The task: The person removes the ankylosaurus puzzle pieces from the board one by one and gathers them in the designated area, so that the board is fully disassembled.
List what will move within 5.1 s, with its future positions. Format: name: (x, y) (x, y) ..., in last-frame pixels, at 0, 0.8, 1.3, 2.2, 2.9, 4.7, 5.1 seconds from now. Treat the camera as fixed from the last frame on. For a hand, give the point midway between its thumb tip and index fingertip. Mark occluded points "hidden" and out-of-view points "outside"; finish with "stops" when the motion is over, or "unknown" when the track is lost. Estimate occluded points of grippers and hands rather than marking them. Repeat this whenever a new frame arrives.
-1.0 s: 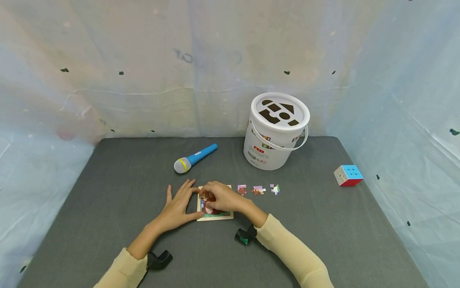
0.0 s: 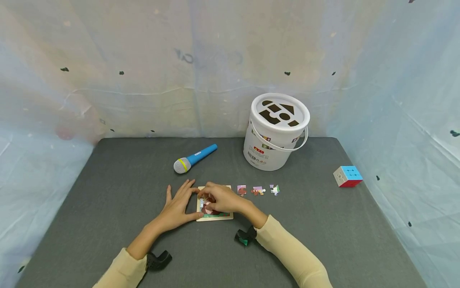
blue and brown jigsaw piece: (205, 205) (205, 204) (206, 204) (206, 201) (226, 199) (243, 207) (243, 208)
right hand: (198, 203) (198, 203) (200, 202) (201, 200) (220, 199) (240, 206) (239, 208)

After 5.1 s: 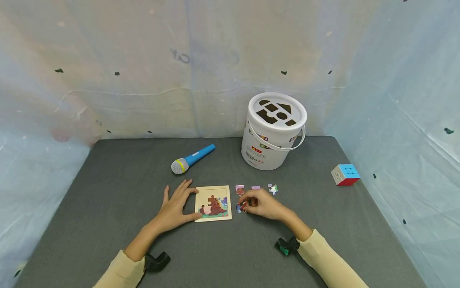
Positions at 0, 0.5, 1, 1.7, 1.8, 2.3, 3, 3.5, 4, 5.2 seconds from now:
right hand: (238, 208) (239, 209) (240, 210) (239, 209) (239, 209) (239, 209) (239, 207) (229, 201) (208, 203) (206, 205)

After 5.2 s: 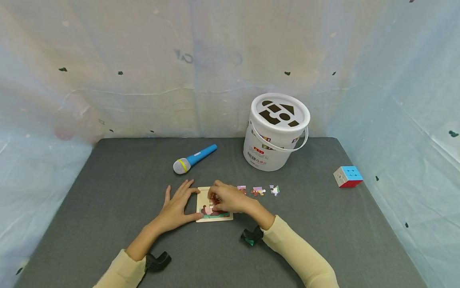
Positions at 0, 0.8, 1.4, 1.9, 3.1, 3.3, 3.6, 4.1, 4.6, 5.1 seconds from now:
reddish-brown jigsaw piece: (214, 203) (214, 203) (214, 203) (214, 202) (214, 201) (214, 201) (214, 201) (214, 201) (216, 199) (224, 197)
right hand: (207, 206) (206, 206) (207, 206) (207, 203) (208, 202) (207, 203) (208, 203) (208, 203) (210, 201) (219, 197)

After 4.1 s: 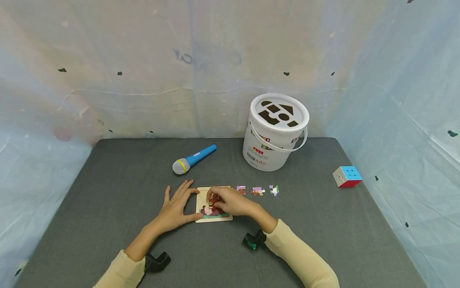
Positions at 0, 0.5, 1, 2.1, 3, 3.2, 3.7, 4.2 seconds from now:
reddish-brown jigsaw piece: (213, 201) (215, 200) (224, 197) (258, 203) (259, 206) stops
right hand: (208, 203) (209, 201) (218, 198) (252, 202) (254, 206) (254, 208) stops

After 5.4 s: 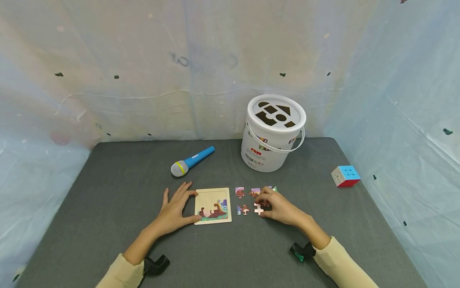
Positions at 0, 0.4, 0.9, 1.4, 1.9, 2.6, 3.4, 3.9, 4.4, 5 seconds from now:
right hand: (253, 211) (254, 212) (254, 212) (255, 211) (250, 204) (217, 203) stops

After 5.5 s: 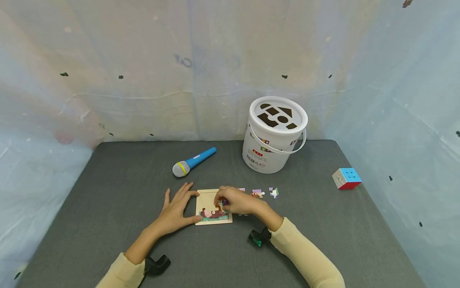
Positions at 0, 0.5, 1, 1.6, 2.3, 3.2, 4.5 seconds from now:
purple, green and orange jigsaw piece: (223, 205) (223, 205) (224, 202) (225, 200) (240, 195) (275, 204) (277, 208)
right hand: (215, 208) (216, 208) (218, 204) (219, 199) (236, 194) (271, 202) (274, 209)

